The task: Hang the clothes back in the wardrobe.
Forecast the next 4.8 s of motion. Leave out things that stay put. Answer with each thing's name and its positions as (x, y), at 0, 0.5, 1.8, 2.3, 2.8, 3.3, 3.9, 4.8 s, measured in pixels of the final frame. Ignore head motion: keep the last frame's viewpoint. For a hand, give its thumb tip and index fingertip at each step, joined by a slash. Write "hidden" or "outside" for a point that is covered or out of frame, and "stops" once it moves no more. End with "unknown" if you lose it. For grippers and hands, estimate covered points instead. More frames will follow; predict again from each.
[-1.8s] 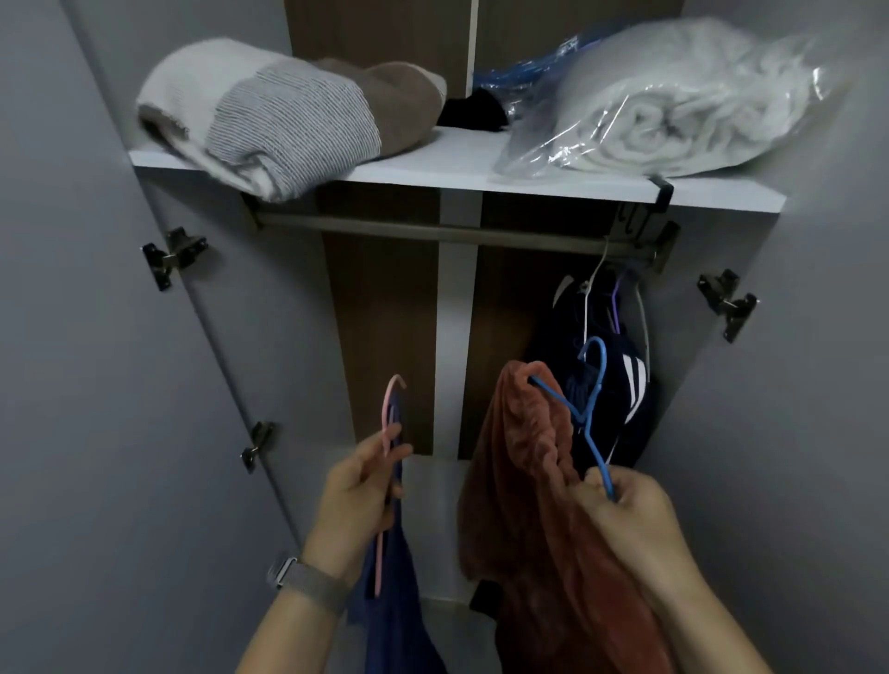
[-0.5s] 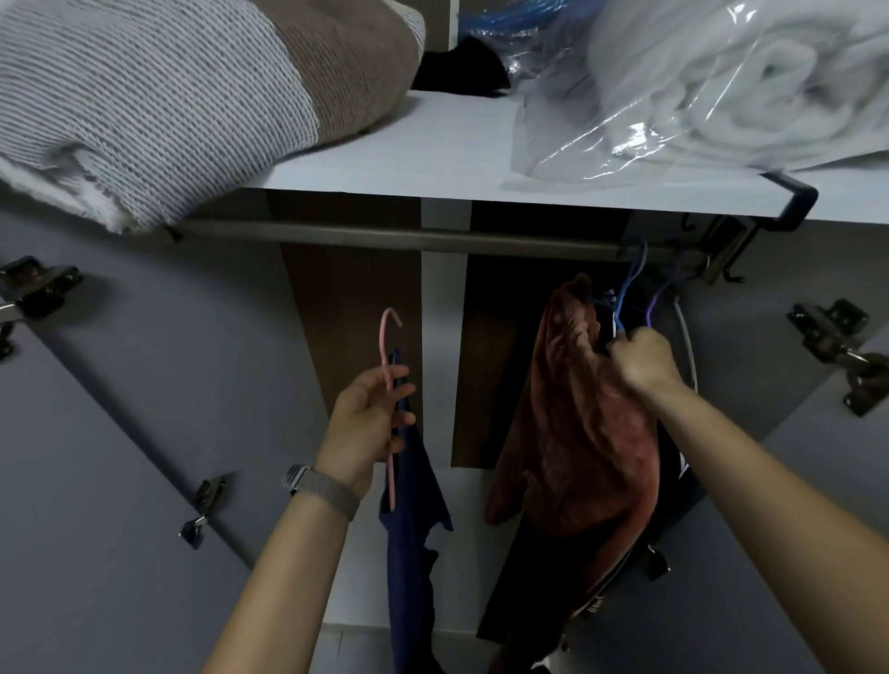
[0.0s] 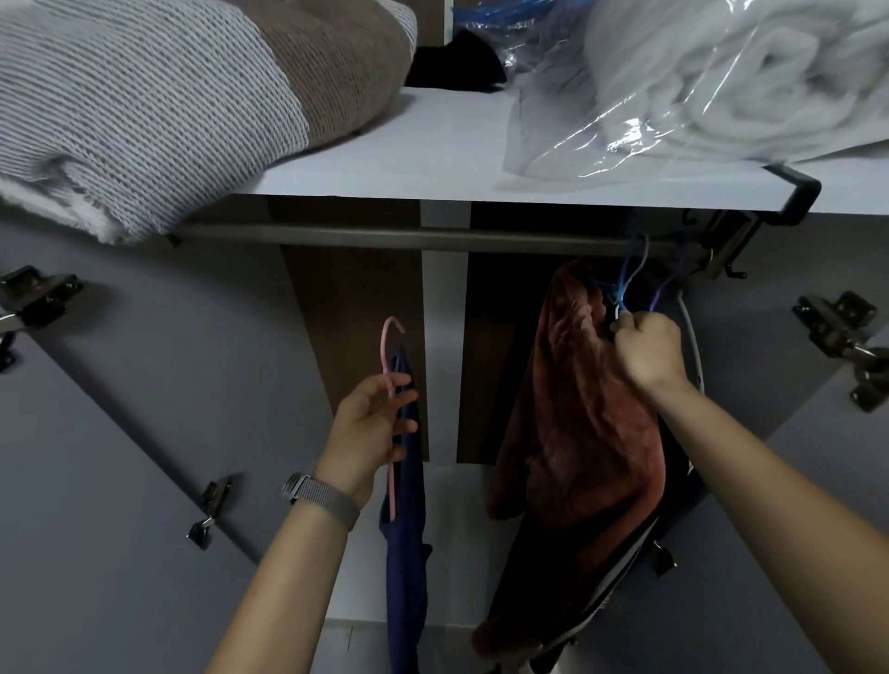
rust fleece pants on blue hanger: (583, 438) (573, 436) (616, 492) (616, 492) (616, 492) (616, 492) hidden hidden
blue pants on pink hanger: (404, 528) (398, 521) (546, 440) (554, 439) (558, 447) (558, 447) hidden hidden
left hand: (395, 405)/(412, 380) (396, 398)/(409, 383) (417, 402)/(436, 392) (428, 405)/(447, 393) (495, 442)/(515, 435) (650, 644)/(681, 665) unknown
right hand: (627, 310)/(617, 337) (608, 337)/(605, 351) (592, 335)/(587, 364) (589, 378)/(592, 373) (611, 513)/(614, 529) outside unknown

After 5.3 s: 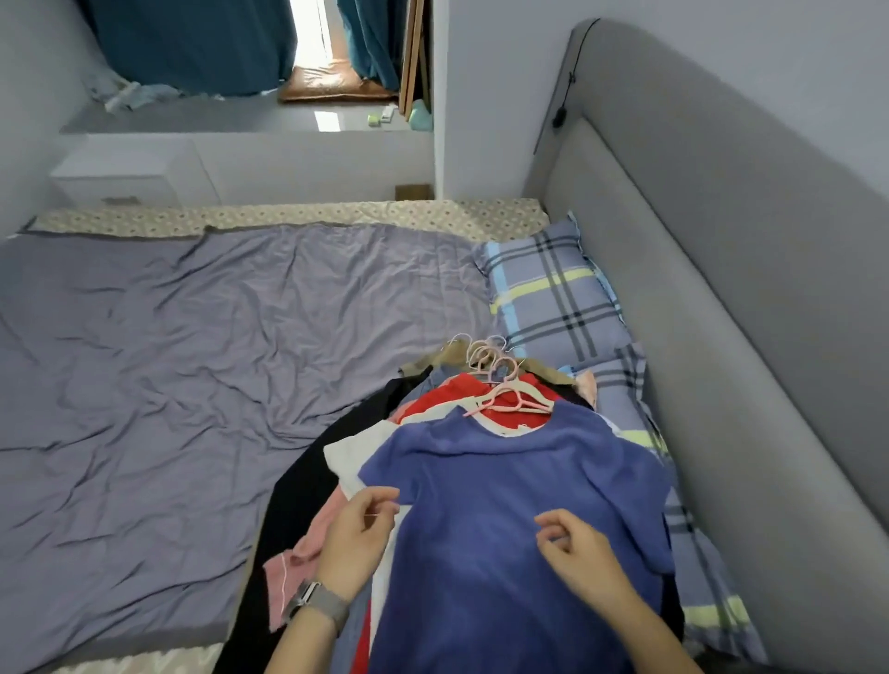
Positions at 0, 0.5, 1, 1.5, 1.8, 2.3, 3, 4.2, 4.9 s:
blue T-shirt on pink hanger: (507, 535) (510, 516) (503, 523) (507, 512) (526, 518) (525, 537) outside hidden hidden
white T-shirt on white hanger: (364, 459) (364, 459) (364, 459) (364, 459) (364, 459) (482, 472) (342, 634) hidden hidden
left hand: (389, 510)/(400, 498) (432, 460)/(441, 451) (432, 454)/(439, 445) (461, 420)/(452, 402) (467, 417)/(462, 427) (451, 459)/(452, 476) outside/(258, 671) unknown
right hand: (543, 544)/(535, 532) (559, 426)/(550, 407) (555, 432)/(556, 415) (557, 434)/(573, 439) (576, 416)/(583, 439) (552, 427)/(553, 425) outside unknown

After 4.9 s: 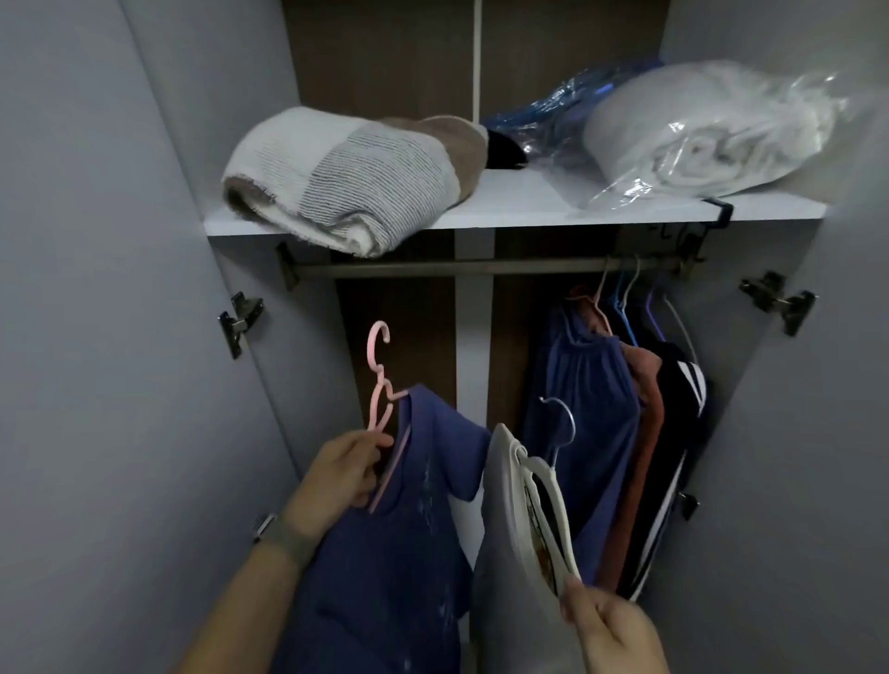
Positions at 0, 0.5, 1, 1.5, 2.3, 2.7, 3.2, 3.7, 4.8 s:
blue T-shirt on pink hanger: (389, 549) (360, 419) (330, 432) (330, 418) (303, 409) (303, 409) hidden hidden hidden
white T-shirt on white hanger: (521, 577) (479, 418) (450, 423) (386, 401) (334, 423) (348, 400) hidden hidden hidden
left hand: (370, 437)/(393, 444) (324, 299)/(327, 315) (309, 323)/(309, 342) (308, 352)/(312, 340) (293, 462)/(304, 446) (428, 428)/(432, 422) (667, 578)/(682, 580) unknown
right hand: (554, 581)/(557, 639) (524, 414)/(537, 442) (479, 409)/(491, 435) (400, 354)/(405, 376) (310, 359)/(324, 360) (477, 443)/(474, 444) outside unknown

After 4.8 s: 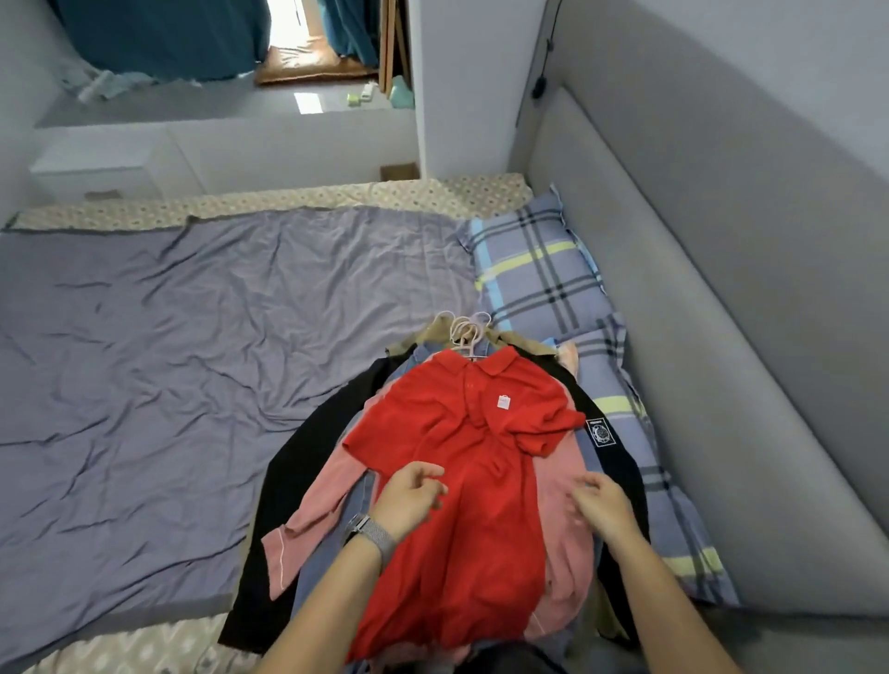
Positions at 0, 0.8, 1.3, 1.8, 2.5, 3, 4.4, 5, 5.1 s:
red polo shirt on hanger: (465, 493) (460, 461) (476, 458) (504, 473) (502, 479) (486, 507) hidden hidden hidden
pink pajama shirt on white hanger: (560, 535) (560, 535) (560, 535) (560, 535) (440, 439) (393, 465) hidden hidden hidden
left hand: (432, 487)/(441, 476) (412, 453)/(419, 448) (440, 399)/(401, 390) (467, 378)/(456, 386) (449, 400)/(430, 410) (409, 456)/(400, 458) unknown
right hand: (569, 491)/(569, 483) (496, 387)/(517, 358) (492, 361)/(513, 385) (514, 349)/(512, 345) (502, 380)/(518, 363) (464, 403)/(506, 401) unknown

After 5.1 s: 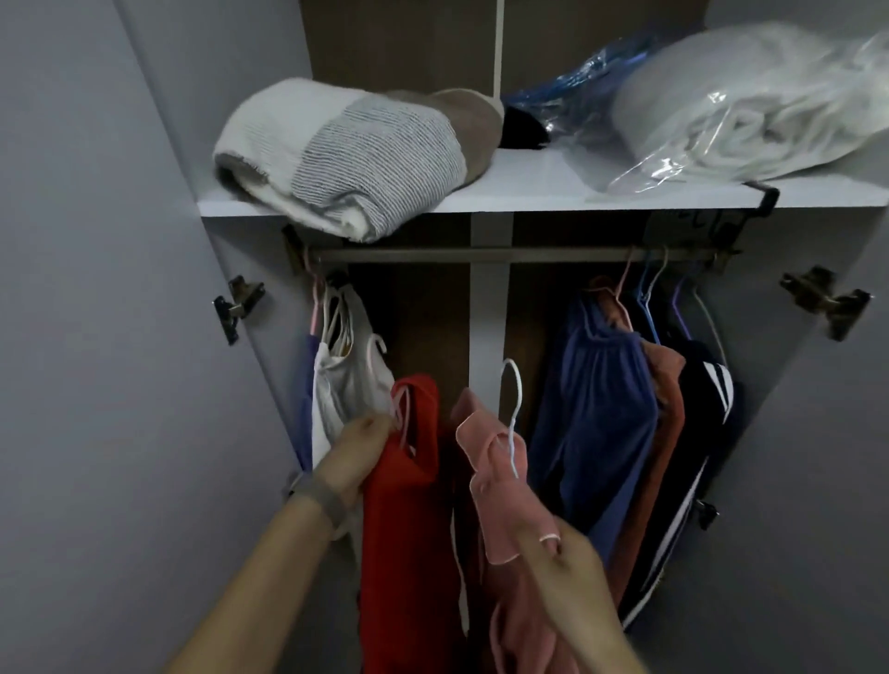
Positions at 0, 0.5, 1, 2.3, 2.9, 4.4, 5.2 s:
red polo shirt on hanger: (407, 528) (386, 383) (362, 393) (350, 379) hidden hidden hidden
pink pajama shirt on white hanger: (511, 542) (500, 425) (494, 412) (390, 444) stops
left hand: (390, 422)/(406, 432) (363, 282)/(364, 296) (332, 286)/(326, 290) (569, 404)/(579, 405) outside unknown
right hand: (516, 525)/(507, 532) (495, 366)/(509, 384) (472, 355)/(490, 371) (602, 468)/(611, 459) unknown

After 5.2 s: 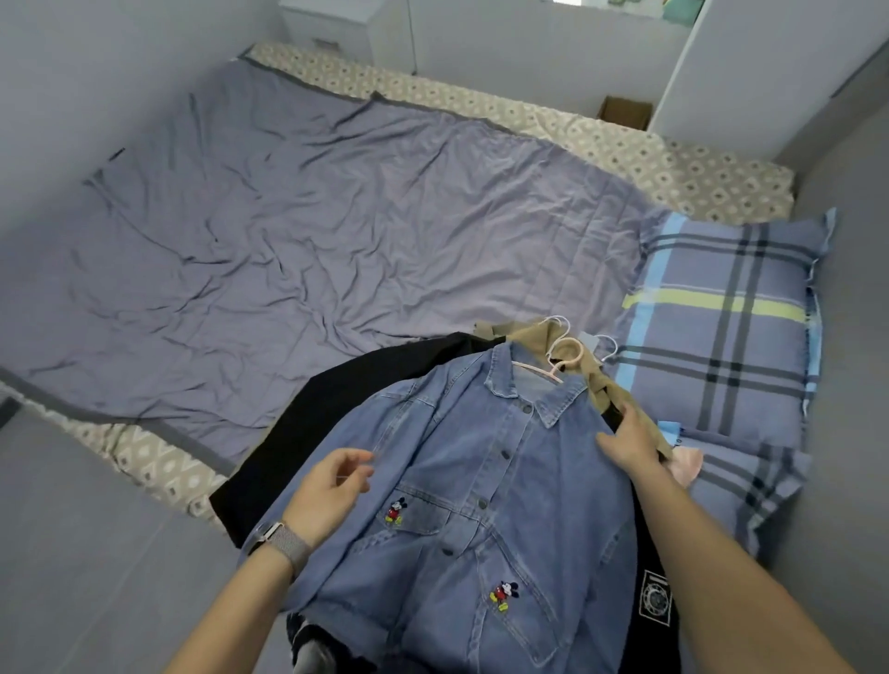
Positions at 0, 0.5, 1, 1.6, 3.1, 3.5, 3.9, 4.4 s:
denim jacket on peach hanger: (479, 514) (447, 543) (479, 571) (474, 554) outside outside hidden hidden
khaki and black jacket on white hanger: (340, 396) (340, 396) (340, 396) (485, 413) (239, 517) outside outside outside
left hand: (366, 465)/(375, 458) (380, 462)/(361, 422) (412, 473)/(382, 482) (395, 480)/(362, 495) outside outside unknown
right hand: (595, 438)/(619, 409) (484, 439)/(514, 473) (564, 425)/(575, 416) (577, 442)/(618, 410) outside outside unknown

